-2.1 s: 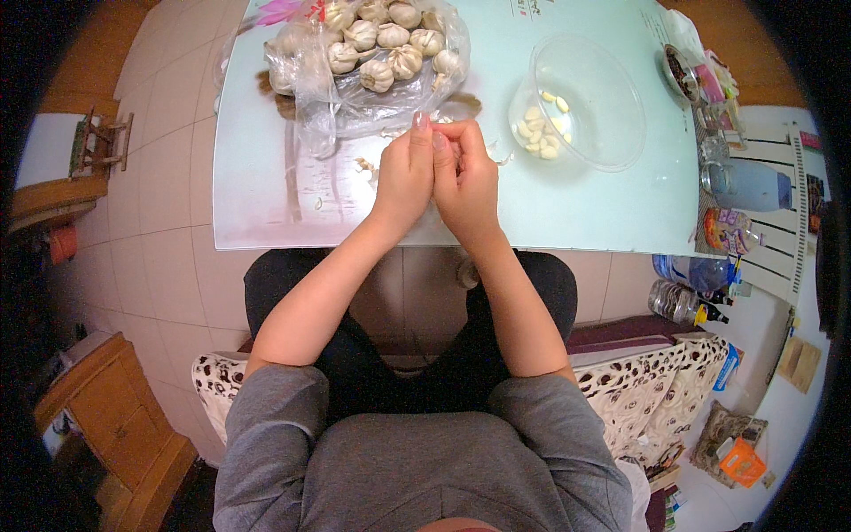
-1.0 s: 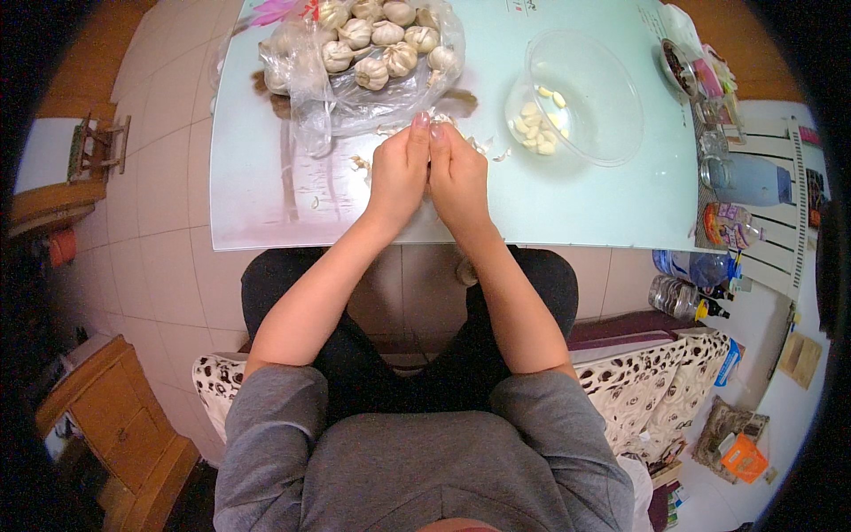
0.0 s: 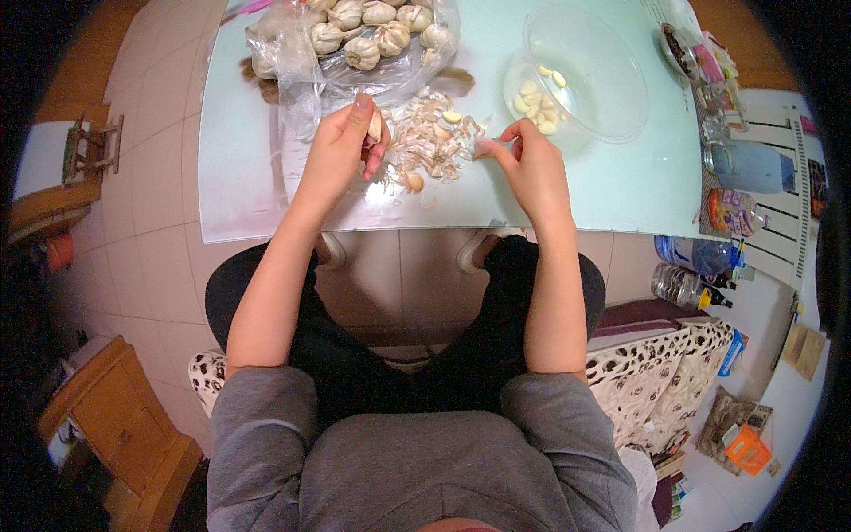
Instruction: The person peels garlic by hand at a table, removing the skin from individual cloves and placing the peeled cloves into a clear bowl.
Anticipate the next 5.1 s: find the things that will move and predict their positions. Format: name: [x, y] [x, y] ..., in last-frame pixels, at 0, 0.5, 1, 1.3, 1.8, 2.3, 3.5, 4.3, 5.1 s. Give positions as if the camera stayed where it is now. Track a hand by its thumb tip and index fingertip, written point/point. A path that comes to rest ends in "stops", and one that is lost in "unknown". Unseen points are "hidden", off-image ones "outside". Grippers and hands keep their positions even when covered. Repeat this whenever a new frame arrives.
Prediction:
garlic clove: [376, 125] [375, 118] [381, 120] [391, 129] [402, 131] [417, 140] [424, 146] [387, 107] [428, 139]
plump garlic clove: [415, 182] [415, 182] [411, 181] [436, 175] [476, 167] hidden hidden hidden hidden
left hand: [367, 96]/[382, 139] [366, 101]/[380, 136] [371, 105]/[385, 130] [385, 110]/[399, 132] [392, 121]/[391, 149] [418, 138]/[402, 160] [416, 137]/[430, 164] [368, 92]/[392, 121] [425, 127]/[426, 151]
right hand: [489, 148]/[508, 148] [504, 153]/[508, 143] [425, 186]/[436, 170] [418, 188]/[422, 173] [479, 172]/[481, 163] [427, 149]/[439, 135] [427, 149]/[433, 141] [449, 139]/[446, 128] [442, 134]/[429, 127]

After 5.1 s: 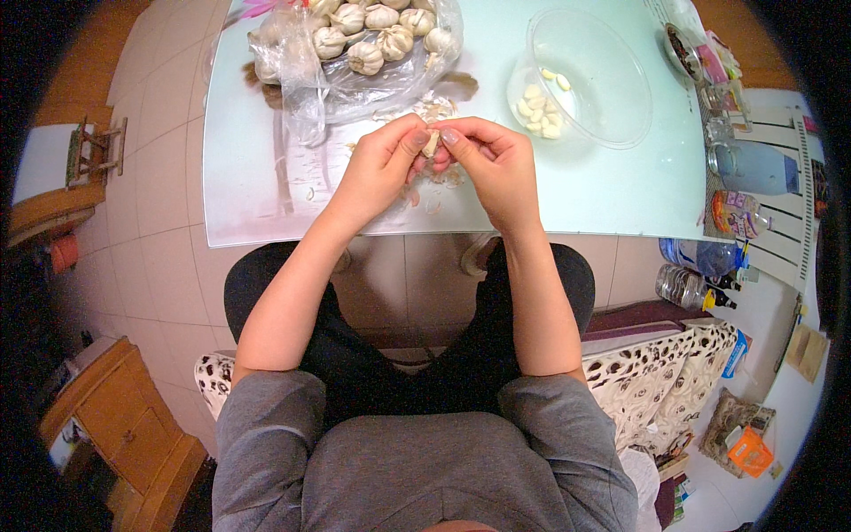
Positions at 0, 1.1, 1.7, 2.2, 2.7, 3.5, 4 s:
garlic clove: [431, 142] [432, 124] [397, 106] [417, 119] stops
left hand: [427, 130]/[429, 155] [419, 130]/[423, 125] [396, 115]/[392, 101] [413, 127]/[409, 115] [414, 130]/[414, 119] [415, 127]/[420, 104] [416, 130]/[421, 116]
right hand: [445, 137]/[432, 130] [447, 122]/[444, 117] [466, 118]/[466, 109] [435, 140]/[433, 131] [433, 142]/[437, 136] [436, 132]/[435, 125] [453, 122]/[456, 123]

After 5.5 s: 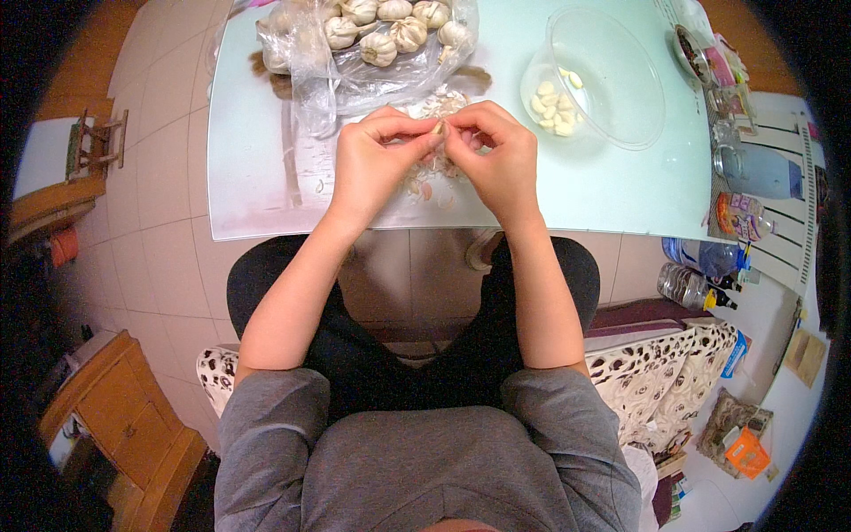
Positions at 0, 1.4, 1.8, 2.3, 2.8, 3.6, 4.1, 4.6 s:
garlic clove: [437, 128] [431, 119] [434, 128] [423, 115] [428, 131] hidden hidden hidden
plump garlic clove: hidden hidden hidden [493, 162] [485, 143] [439, 118] [443, 133] [440, 143]
left hand: [437, 140]/[437, 129] [416, 118]/[425, 109] [424, 125]/[435, 114] [429, 123]/[430, 110] [419, 123]/[418, 111] [427, 123]/[437, 108] [432, 141]/[449, 131] [435, 149]/[447, 140]
right hand: [446, 133]/[449, 128] [448, 125]/[447, 117] [456, 125]/[449, 122] [493, 174]/[497, 163] [491, 150]/[488, 139] [458, 115]/[469, 100] [460, 137]/[463, 127] [452, 143]/[455, 134]

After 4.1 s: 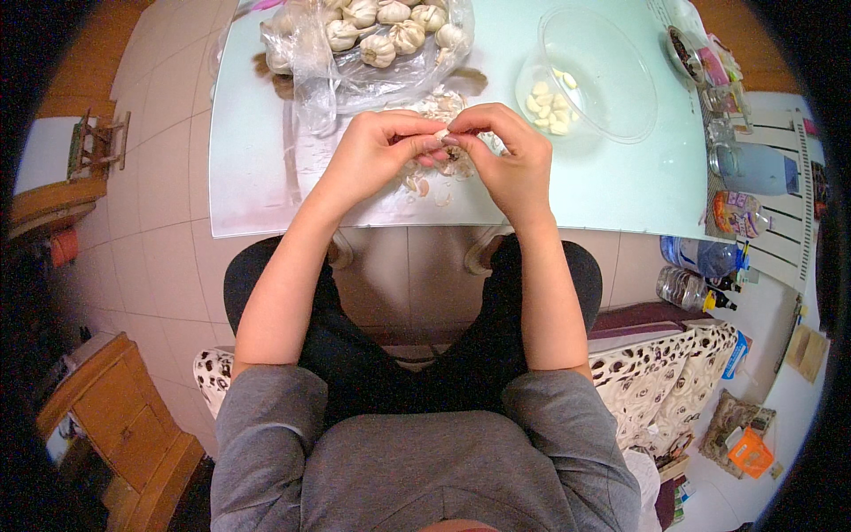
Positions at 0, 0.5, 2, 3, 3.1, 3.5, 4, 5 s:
plump garlic clove: [443, 136] [440, 145] [438, 126] [437, 124] [437, 124] [409, 106] [423, 112] [428, 115]
left hand: [432, 143]/[449, 134] [435, 151]/[446, 143] [428, 126]/[434, 111] [432, 134]/[438, 117] [425, 129]/[430, 116] [404, 111]/[404, 94] [417, 119]/[417, 104] [427, 124]/[434, 99]
right hand: [459, 139]/[462, 129] [451, 145]/[455, 136] [453, 127]/[448, 117] [454, 128]/[453, 123] [450, 127]/[449, 123] [479, 111]/[476, 105] [440, 130]/[438, 119] [450, 124]/[451, 118]

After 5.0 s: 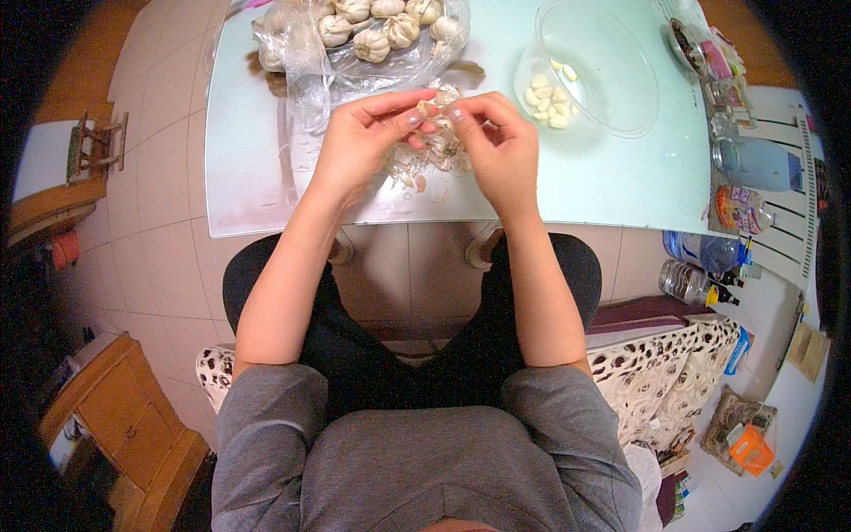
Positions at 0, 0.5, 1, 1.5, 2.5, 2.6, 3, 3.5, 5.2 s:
plump garlic clove: [425, 109] [432, 120] [437, 114] [425, 111] [431, 116] [432, 115] [435, 123] [397, 92] [418, 101]
left hand: [425, 118]/[432, 93] [427, 128]/[425, 114] [432, 122]/[429, 105] [414, 111]/[423, 100] [422, 119]/[426, 112] [422, 119]/[426, 112] [421, 128]/[426, 121] [378, 94]/[394, 83] [403, 97]/[414, 90]

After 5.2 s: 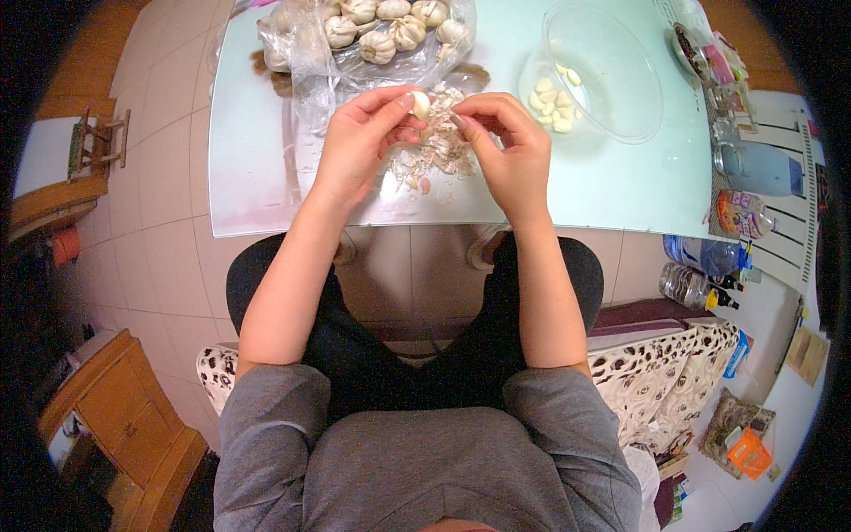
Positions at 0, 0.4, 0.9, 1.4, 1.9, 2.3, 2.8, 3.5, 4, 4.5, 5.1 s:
plump garlic clove: [420, 104] [434, 122] [431, 122] [432, 124] [408, 99] [427, 113] [430, 119] [429, 113] [422, 108] [435, 118] [439, 118]
left hand: [405, 99]/[417, 92] [427, 119]/[441, 106] [423, 116]/[440, 110] [421, 117]/[442, 113] [400, 97]/[416, 87] [415, 107]/[432, 100] [420, 111]/[436, 105] [417, 110]/[434, 103] [407, 103]/[429, 98] [425, 124]/[428, 100] [425, 124]/[438, 102]
right hand: [456, 127]/[455, 117] [443, 136]/[445, 109] [441, 135]/[446, 120] [443, 134]/[448, 120] [443, 136]/[443, 129] [452, 124]/[452, 103] [434, 141]/[439, 115] [434, 139]/[445, 125] [438, 135]/[446, 122] [444, 133]/[443, 109] [446, 134]/[454, 119]

